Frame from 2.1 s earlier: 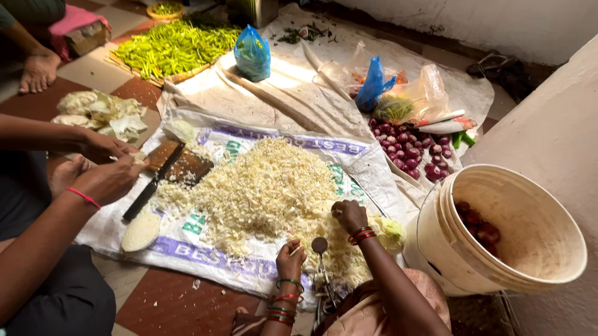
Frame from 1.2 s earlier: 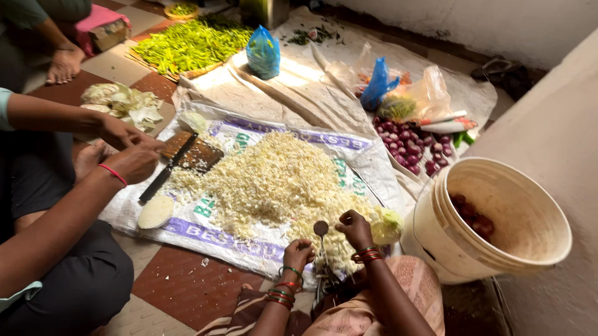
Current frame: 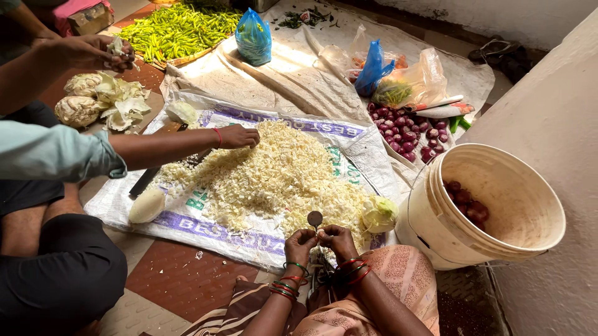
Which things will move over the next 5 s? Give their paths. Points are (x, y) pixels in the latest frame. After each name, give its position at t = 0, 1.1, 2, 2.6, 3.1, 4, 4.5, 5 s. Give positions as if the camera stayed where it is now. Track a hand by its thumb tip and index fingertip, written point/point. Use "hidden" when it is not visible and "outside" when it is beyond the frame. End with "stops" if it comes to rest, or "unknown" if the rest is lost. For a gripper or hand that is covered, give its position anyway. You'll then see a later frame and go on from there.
large pale green cabbage chunk: (378, 215) (378, 215) (378, 215) (385, 201) (361, 223) (345, 222) stops
small cabbage scrap: (318, 234) (320, 233) (300, 226) (304, 225) hidden hidden hidden hidden
left hand: (319, 234)/(316, 230) (322, 228)/(319, 224) (304, 225)/(307, 207) (314, 221)/(310, 211) (341, 236)/(333, 222) (355, 240)/(314, 201) (358, 231)/(325, 196) (355, 234)/(330, 202)
right hand: (315, 226)/(314, 227) (317, 227)/(317, 225) (355, 201)/(358, 187) (377, 204)/(396, 185) (372, 228)/(368, 200) (356, 215)/(349, 206) (349, 201)/(344, 197) (347, 202)/(340, 204)

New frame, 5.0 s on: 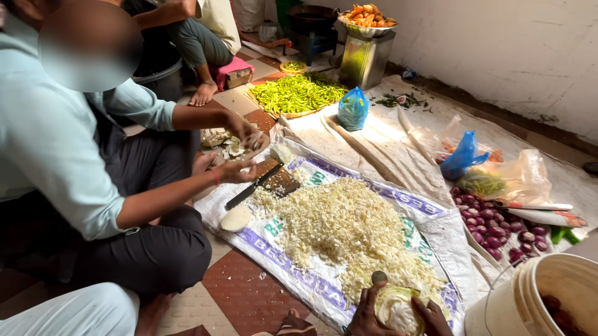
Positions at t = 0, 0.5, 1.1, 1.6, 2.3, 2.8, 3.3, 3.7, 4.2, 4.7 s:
large pale green cabbage chunk: (397, 310) (408, 296) (417, 272) (437, 256) (426, 281) (432, 301) (424, 306) (380, 328) outside outside
left hand: (411, 329)/(387, 278) (376, 295)/(372, 263) (294, 301)/(278, 291) (333, 307)/(309, 300) (331, 326)/(318, 312) outside outside outside/(361, 315) outside/(358, 328) (348, 320)/(357, 323)
right hand: (408, 285)/(398, 286) (434, 276)/(428, 266) (454, 262)/(419, 243) (484, 254)/(448, 229) (455, 268)/(424, 253) (467, 294)/(437, 278) (460, 301)/(432, 287) (390, 300)/(389, 310) (388, 328)/(386, 333) (381, 327)/outside

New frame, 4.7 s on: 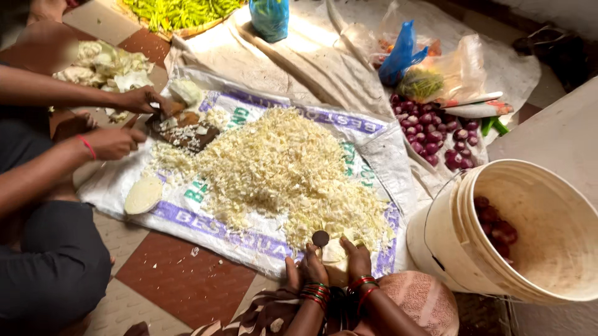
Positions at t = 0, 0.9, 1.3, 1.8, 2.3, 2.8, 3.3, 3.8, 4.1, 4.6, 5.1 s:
large pale green cabbage chunk: (334, 252) (334, 239) (331, 229) (320, 216) (342, 195) (360, 198) (367, 207) stops
small cabbage wedge: hidden hidden hidden hidden hidden hidden (313, 238) (325, 241) (325, 246) (319, 246) (321, 237)
left hand: (308, 242)/(319, 240) (304, 214)/(311, 210) (302, 198)/(314, 198) (290, 187)/(297, 187) (298, 183)/(291, 184) (271, 226)/(271, 224) (286, 245)/(287, 220) (304, 244)/(302, 226) (317, 249)/(315, 242) (317, 247)/(314, 241) (316, 241)/(312, 238)
right hand: (343, 239)/(347, 250) (343, 217)/(342, 221) (339, 203)/(339, 211) (328, 194)/(329, 198) (356, 180)/(351, 189) (338, 193)/(348, 182) (314, 246)/(318, 239) (342, 238)/(342, 238) (333, 249)/(332, 236) (321, 248)/(321, 235) (318, 239)/(318, 228)

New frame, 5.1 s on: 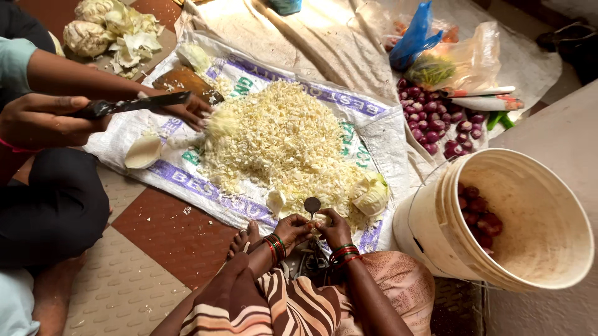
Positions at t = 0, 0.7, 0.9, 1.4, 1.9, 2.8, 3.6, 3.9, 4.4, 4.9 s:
left hand: (313, 224)/(310, 222) (310, 219)/(305, 220) (311, 221)/(305, 221) (303, 220)/(303, 210) (312, 218)/(312, 215) (308, 219)/(307, 213) (311, 220)/(311, 214) (313, 214)/(313, 211) (306, 211)/(306, 206) (313, 219)/(309, 215)
right hand: (315, 223)/(317, 212) (313, 223)/(318, 212) (311, 222)/(316, 212) (320, 225)/(323, 214) (314, 220)/(316, 211) (317, 222)/(322, 202) (314, 217)/(319, 202) (318, 214)/(322, 201) (319, 214)/(323, 201) (316, 218)/(319, 209)

